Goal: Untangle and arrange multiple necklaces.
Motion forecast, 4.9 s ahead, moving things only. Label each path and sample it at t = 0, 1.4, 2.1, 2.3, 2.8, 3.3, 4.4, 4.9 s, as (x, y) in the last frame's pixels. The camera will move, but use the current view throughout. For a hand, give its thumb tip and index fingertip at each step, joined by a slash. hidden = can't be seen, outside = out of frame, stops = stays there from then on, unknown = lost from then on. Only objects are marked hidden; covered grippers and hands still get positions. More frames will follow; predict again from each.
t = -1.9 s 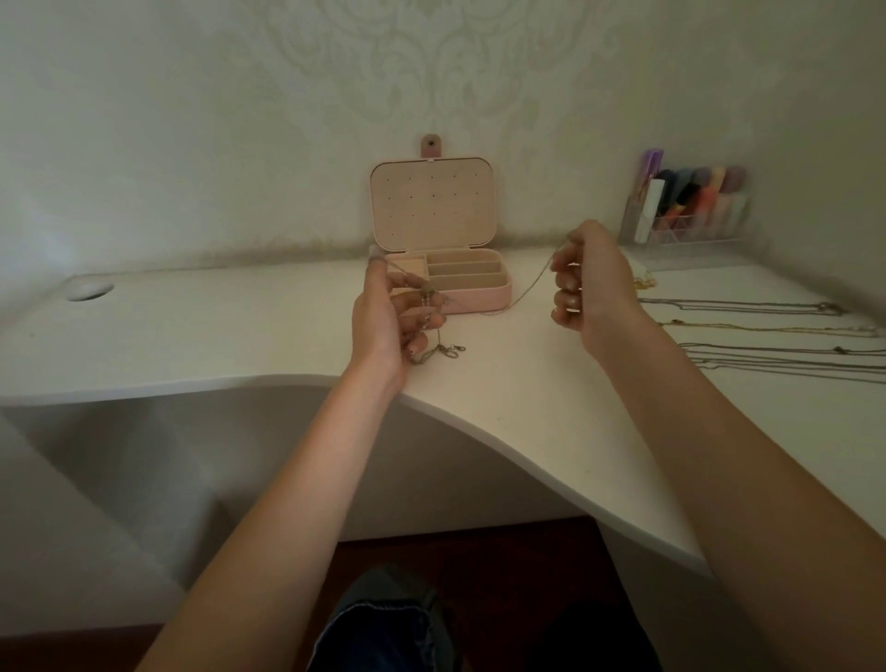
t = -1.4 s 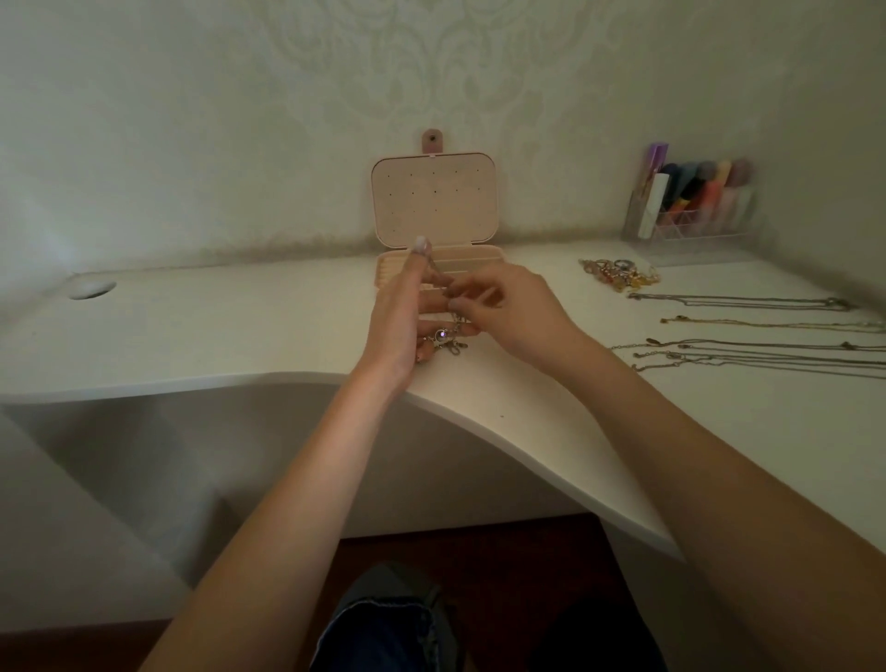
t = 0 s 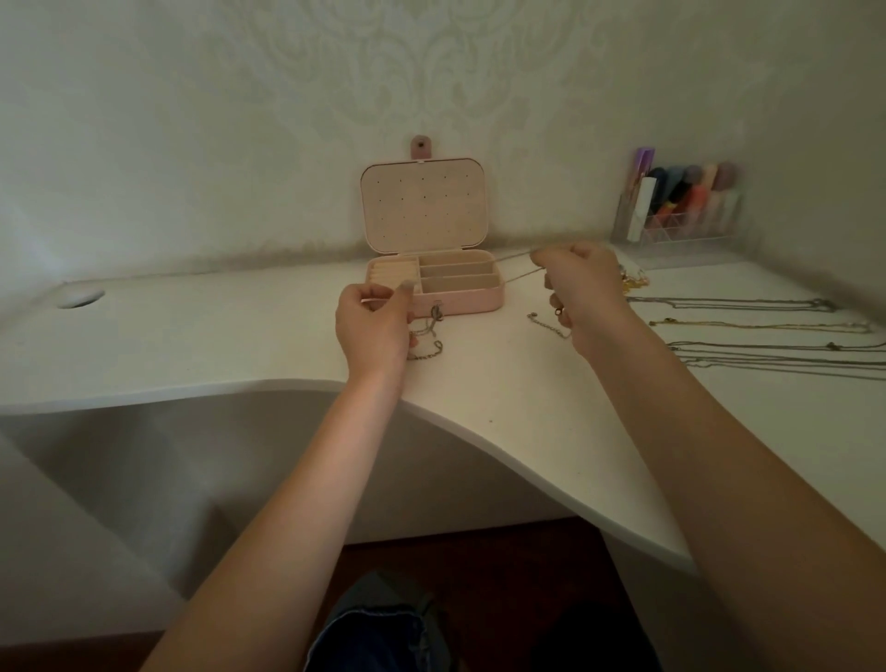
silver chain necklace with pendant: hidden hidden (508, 334) (511, 331) (500, 349) (447, 357) (412, 335) (496, 274)
silver loop chain necklace: (429, 333) (378, 341) (387, 342) (387, 341) (354, 336) stops
left hand: (404, 281)/(388, 294) (339, 259)/(375, 301) (361, 296)/(376, 288) (359, 290)/(378, 280) (449, 308)/(443, 305) (463, 295)/(476, 306) (419, 256)/(437, 259) (470, 316)/(458, 326)
right hand: (535, 254)/(538, 260) (526, 238)/(539, 270) (560, 244)/(557, 269) (551, 253)/(550, 280) (520, 224)/(508, 250) (550, 237)/(535, 260) (406, 346)/(406, 354) (567, 212)/(547, 220)

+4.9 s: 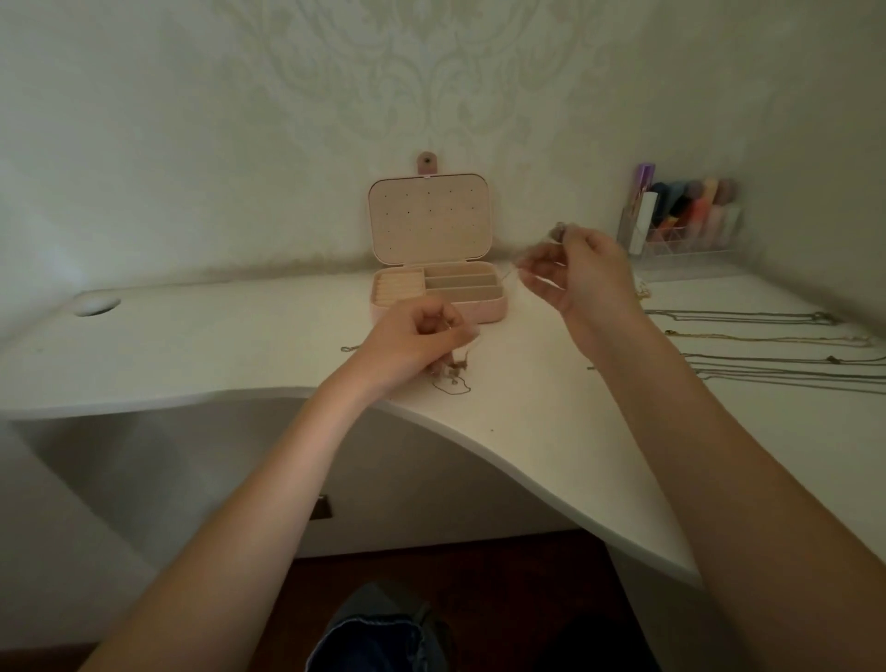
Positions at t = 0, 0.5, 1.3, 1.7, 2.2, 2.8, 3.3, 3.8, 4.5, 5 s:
silver chain necklace with pendant: (498, 287) (556, 346) (517, 268) (564, 277) (758, 324) (825, 394) (870, 406) (826, 332) (788, 399) (787, 406)
left hand: (472, 327)/(461, 337) (425, 323)/(414, 333) (482, 301)/(486, 300) (483, 310)/(483, 313) (643, 345)/(624, 353) (752, 367)/(725, 328) (785, 375)/(784, 353) (762, 349)/(790, 378) (675, 380)/(690, 374) (436, 337)/(465, 324)
right hand: (568, 227)/(548, 234) (663, 224)/(646, 220) (598, 202)/(588, 202) (705, 207)/(721, 196) outside outside outside outside outside (712, 324)/(698, 320)

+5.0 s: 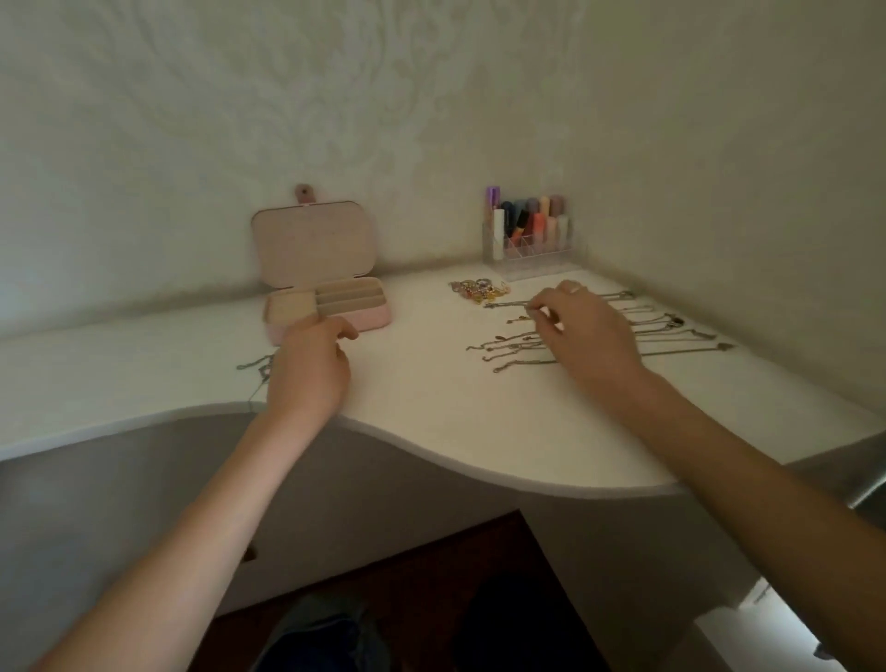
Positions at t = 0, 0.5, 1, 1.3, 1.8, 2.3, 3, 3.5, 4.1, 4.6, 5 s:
thin silver pendant necklace: hidden (263, 427) (270, 425) (280, 410) (285, 398) (326, 358) (366, 345) (420, 316) (369, 329) (365, 334) (348, 294)
silver loop chain necklace: (260, 366) (269, 364) (299, 366) (323, 362) (312, 356) (318, 340) (319, 347) (327, 345) (337, 342) stops
left hand: (324, 343)/(351, 330) (260, 371)/(257, 372) (296, 369)/(287, 371) (301, 353)/(297, 352) (297, 342)/(300, 339) (321, 302)/(315, 297) (305, 308)/(319, 317) (312, 309)/(317, 320) (349, 295)/(355, 295) (341, 287)/(348, 292) (332, 290)/(338, 296)
right hand: (535, 304)/(529, 303) (271, 372)/(263, 368) (306, 312)/(307, 316) (354, 275)/(353, 283) (394, 250)/(390, 257) (326, 294)/(323, 301) (405, 262)/(400, 254) (419, 249)/(416, 250) (358, 286)/(358, 282) (343, 293)/(339, 285) (352, 288)/(351, 288)

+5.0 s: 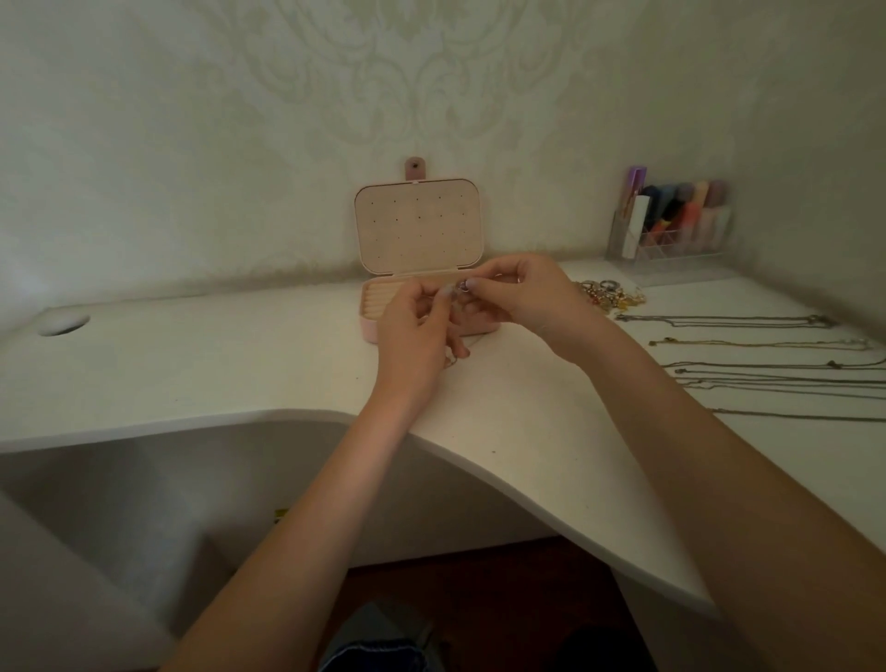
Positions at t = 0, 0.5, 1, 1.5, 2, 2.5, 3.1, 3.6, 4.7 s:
thin silver pendant necklace: (461, 294) (461, 293) (448, 288) (472, 275) (542, 309) (561, 332) (579, 319) (587, 346) (821, 395)
left hand: (443, 289)/(450, 296) (430, 290)/(435, 294) (419, 278)/(425, 287) (433, 283)/(435, 291) (499, 314)/(506, 318) (602, 316)/(603, 300) (585, 358)/(590, 355) (578, 436)/(591, 399) (732, 410)/(731, 426)
right hand: (465, 287)/(462, 286) (474, 288)/(459, 271) (466, 298)/(455, 282) (503, 240)/(496, 256) (623, 227)/(611, 236) (639, 212)/(626, 229) (689, 200)/(668, 221) (680, 214)/(680, 241) outside

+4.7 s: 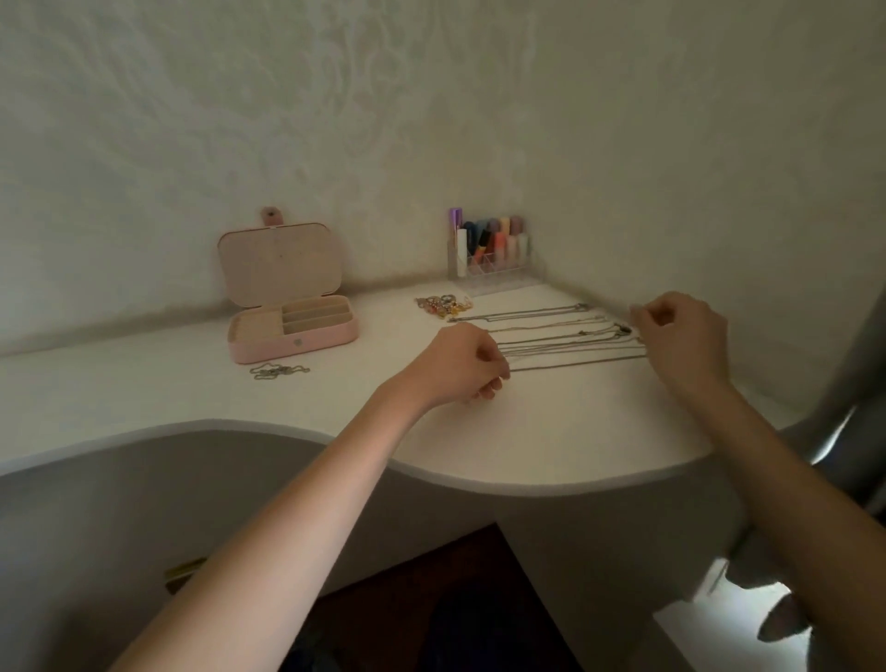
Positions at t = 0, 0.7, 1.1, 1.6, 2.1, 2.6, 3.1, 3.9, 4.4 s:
thin silver pendant necklace: (574, 353) (603, 377) (596, 378) (590, 375) stops
silver loop chain necklace: (277, 371) (277, 371) (277, 371) (277, 371) (285, 370) (293, 369) (295, 345) (372, 364) (352, 395)
left hand: (499, 365)/(503, 376) (534, 371)/(545, 367) (551, 391)/(549, 359) (547, 385)/(539, 341) (272, 369)/(313, 360) (272, 362)/(282, 359) (265, 322)/(278, 316) (307, 310)/(319, 317) (314, 326)/(321, 327)
right hand: (637, 306)/(639, 322) (679, 347)/(679, 347) (623, 346)/(630, 332) (615, 343)/(623, 318) (356, 337)/(336, 325) (301, 351)/(303, 359) (311, 323)/(308, 328) (321, 284)/(295, 290) (346, 261)/(341, 279)

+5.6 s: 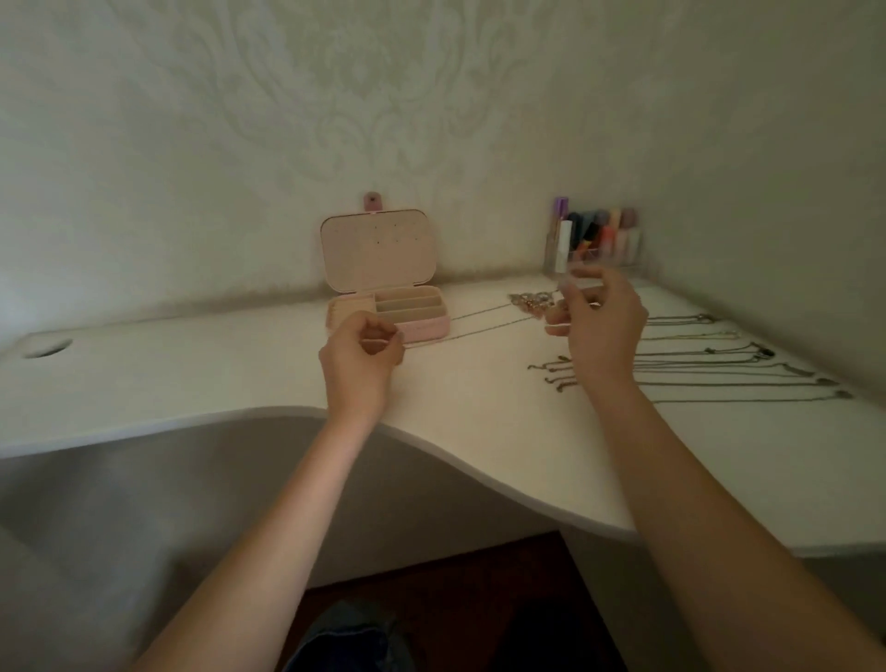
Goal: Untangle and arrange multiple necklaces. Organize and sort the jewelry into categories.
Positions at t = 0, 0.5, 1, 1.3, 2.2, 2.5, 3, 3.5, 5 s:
silver loop chain necklace: (478, 321) (738, 426) (773, 428) (769, 426) (783, 403) stops
red string bracelet: hidden hidden hidden hidden hidden (516, 305) (518, 270) (509, 271) (528, 347)
left hand: (396, 341)/(397, 333) (629, 418)/(642, 420) (685, 426)/(686, 416) (700, 429)/(668, 451) (507, 311)/(526, 303) (516, 308)/(511, 305) (500, 277)/(498, 274) (501, 257)/(496, 268) (504, 316)/(502, 311)
right hand: (568, 281)/(569, 273) (826, 387)/(835, 391) outside/(860, 387) (881, 405)/(840, 377) (537, 299)/(529, 300) (528, 297)/(515, 289) (541, 268)/(542, 251) (525, 288)/(509, 274) (534, 317)/(535, 315)

